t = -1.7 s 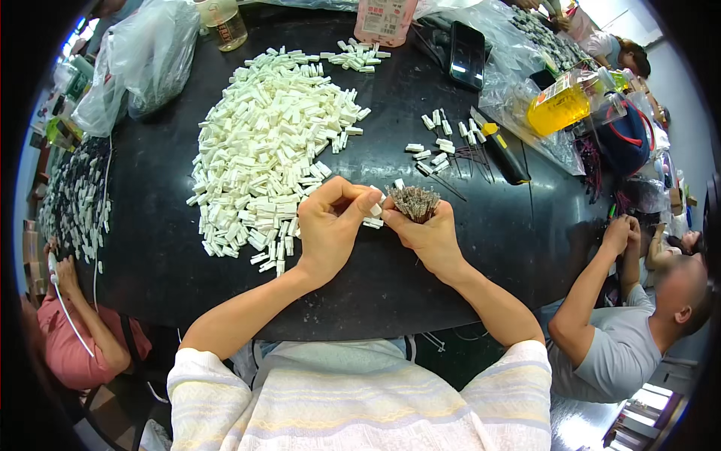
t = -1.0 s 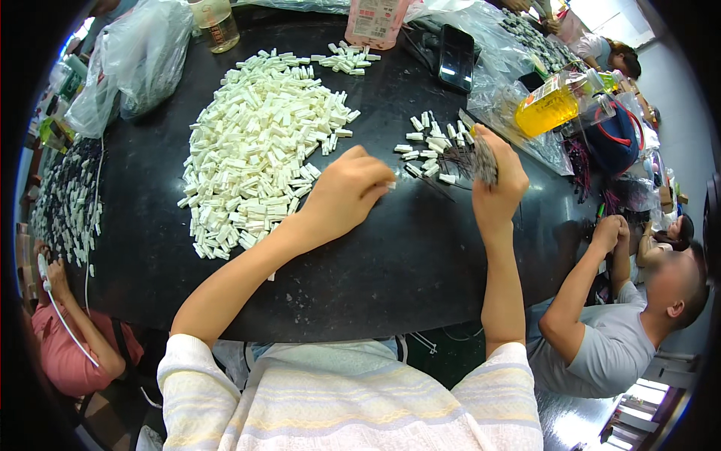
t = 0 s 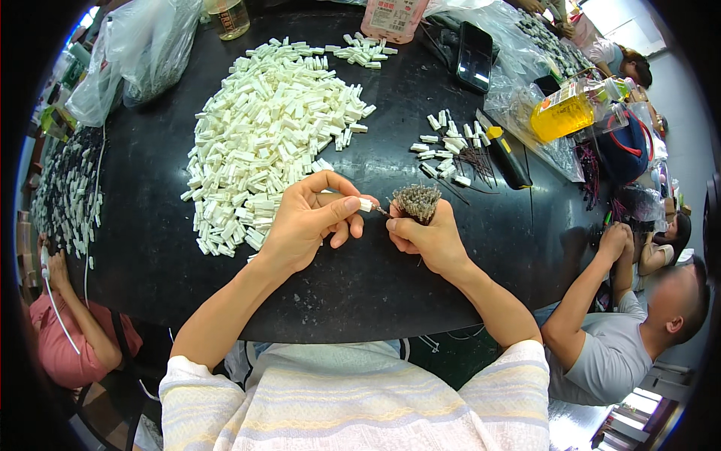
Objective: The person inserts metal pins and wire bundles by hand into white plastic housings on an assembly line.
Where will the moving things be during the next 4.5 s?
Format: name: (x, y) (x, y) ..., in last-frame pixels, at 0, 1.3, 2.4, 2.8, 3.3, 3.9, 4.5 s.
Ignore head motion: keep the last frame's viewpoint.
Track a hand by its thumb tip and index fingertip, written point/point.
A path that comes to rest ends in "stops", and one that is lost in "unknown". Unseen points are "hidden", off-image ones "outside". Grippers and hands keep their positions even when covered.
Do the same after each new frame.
white plastic housing: (364, 204) (372, 218) (373, 214) (370, 220) (375, 208) (382, 194) (369, 216)
white plastic housing: hidden hidden (361, 204) (362, 210) (373, 231) (369, 210) (359, 235)
left hand: (355, 199)/(356, 199) (361, 217)/(361, 216) (360, 209)/(363, 198) (360, 216)/(364, 203) (374, 237)/(373, 224) (329, 195)/(336, 183) (361, 189)/(356, 182)

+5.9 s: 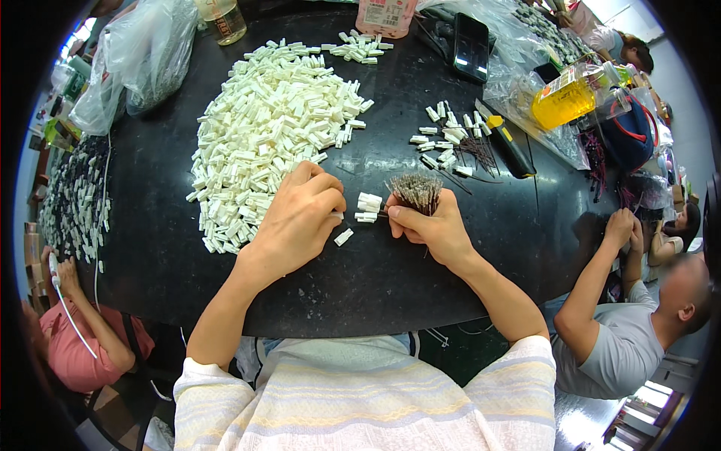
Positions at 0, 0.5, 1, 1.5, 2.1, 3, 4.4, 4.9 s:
white plastic housing: (366, 216) (368, 242) hidden hidden hidden hidden hidden hidden
white plastic housing: (337, 215) (366, 198) (366, 211) (372, 215) (370, 206) hidden hidden hidden
white plastic housing: hidden hidden hidden hidden (344, 185) (369, 200) hidden hidden
white plastic housing: hidden hidden hidden hidden hidden hidden (347, 176) (364, 188)
left hand: (336, 217)/(340, 206) (365, 200)/(368, 192) (365, 216)/(368, 208) (365, 218)/(364, 212) (348, 196)/(347, 185) (362, 189)/(358, 186) (352, 181)/(350, 176) (355, 184)/(351, 184)

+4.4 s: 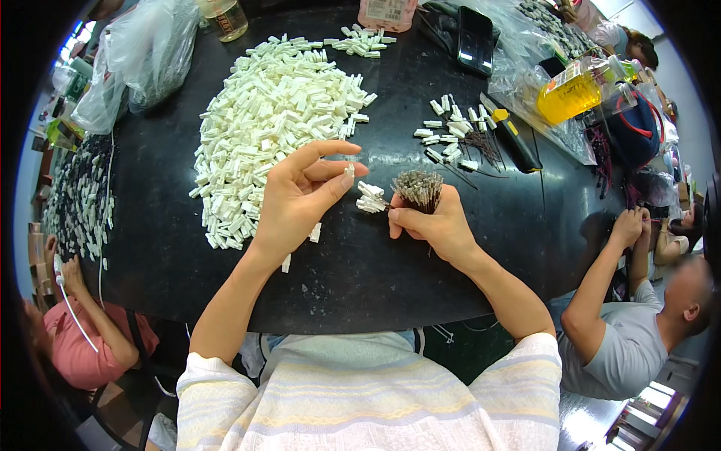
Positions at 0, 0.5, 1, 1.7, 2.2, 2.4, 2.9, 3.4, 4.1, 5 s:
bundle of brown wires with metal pins: (418, 191) (422, 189) (421, 190) (423, 194) (421, 191) (415, 193) (415, 198) (406, 204) (410, 195) (467, 179)
white plastic housing: (349, 170) (366, 182) (369, 190) (377, 204) (370, 205) (370, 204) hidden hidden hidden hidden
white plastic housing: hidden hidden hidden hidden (320, 234) (336, 229) (351, 199) (364, 212) (375, 210) hidden
left hand: (354, 175)/(352, 170) (358, 178)/(353, 178) (363, 181)/(356, 182) (372, 195)/(370, 198) (309, 243)/(319, 226) (327, 236)/(334, 220) (348, 207)/(341, 197) (352, 216)/(354, 206) (363, 213)/(368, 203) (324, 216)/(331, 209)
right hand: (393, 212)/(395, 210) (393, 207)/(395, 208) (393, 207)/(394, 204) (389, 207)/(390, 207) (394, 202)/(392, 198) (391, 205)/(388, 202) (387, 213)/(387, 211) (383, 219)/(384, 208) (389, 209)/(390, 210) (440, 178)/(434, 171)

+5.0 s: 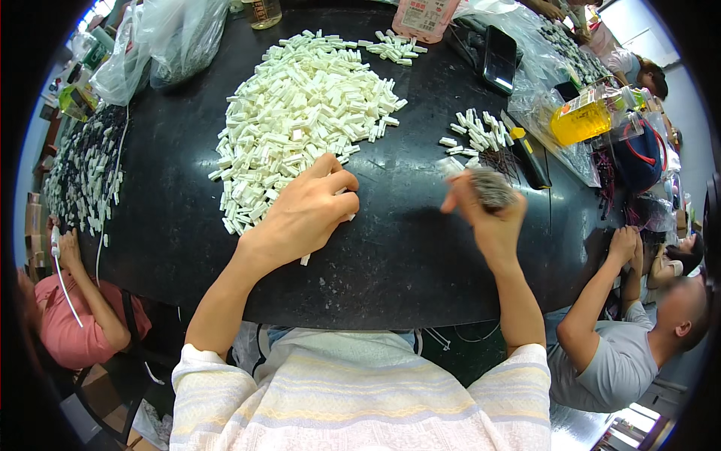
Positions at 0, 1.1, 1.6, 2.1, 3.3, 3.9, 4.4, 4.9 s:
bundle of brown wires with metal pins: (490, 189) (537, 166) (430, 203) (499, 162) (443, 208) (434, 216) (535, 151) (502, 176)
white plastic housing: (350, 215) (376, 199) (376, 205) hidden hidden (393, 218) hidden hidden
left hand: (349, 212)/(358, 205) (372, 198)/(379, 195) (373, 203)/(376, 201) unknown
right hand: (465, 186)/(460, 179) (526, 152)/(529, 133) (409, 216)/(411, 211) (494, 169)/(498, 154) (414, 223)/(417, 220) (407, 227)/(409, 220) (510, 138)/(508, 145) (479, 162)/(464, 162)

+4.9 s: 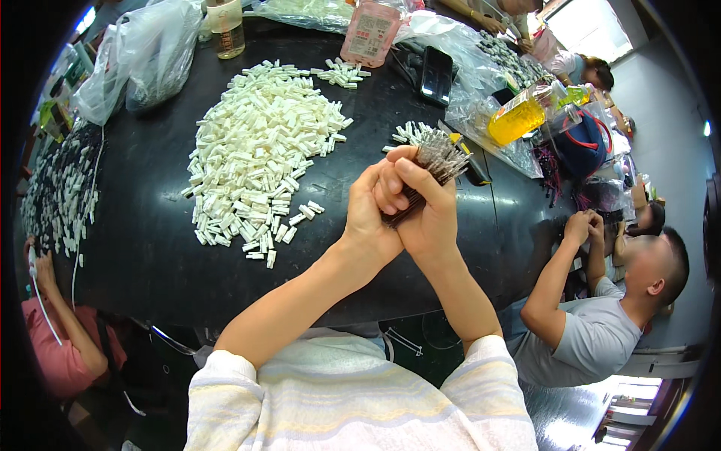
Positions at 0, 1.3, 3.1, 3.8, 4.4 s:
bundle of brown wires with metal pins: (434, 169) (402, 193) (392, 199) (391, 202) (392, 194)
white plastic housing: hidden (350, 199) (354, 215) (352, 221) (361, 191)
white plastic housing: hidden hidden (342, 197) (355, 212) (358, 197)
left hand: (385, 162)/(399, 171) (342, 190)/(347, 192) (341, 196)/(333, 189) (350, 210)/(345, 205) (291, 232)/(301, 224)
right hand: (410, 158)/(398, 160) (376, 210)/(382, 209) (367, 217)/(373, 217) (364, 218)/(369, 217) (372, 209)/(379, 209)

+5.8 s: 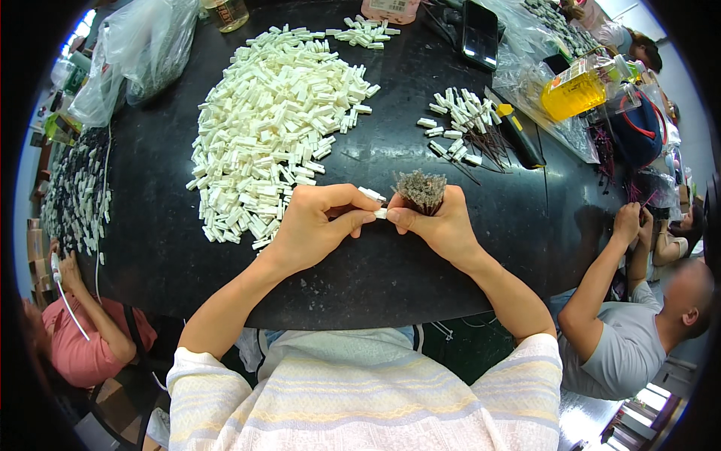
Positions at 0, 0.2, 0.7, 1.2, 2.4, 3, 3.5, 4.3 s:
white plastic housing: (380, 213) (382, 197) (369, 206) hidden hidden hidden hidden hidden
white plastic housing: hidden hidden (348, 190) (365, 199) (378, 204) (367, 210) (369, 196) hidden
left hand: (367, 217)/(374, 207) (347, 217)/(354, 198) (350, 196)/(351, 182) (360, 185)/(354, 189) (375, 195)/(362, 201) (321, 152)/(321, 146) (319, 161)/(332, 141) (363, 187)/(368, 183)
right hand: (392, 212)/(395, 210) (404, 198)/(397, 198) (400, 204)/(400, 199) (390, 213)/(394, 208) (391, 210)/(393, 205) (394, 199)/(388, 201) stops

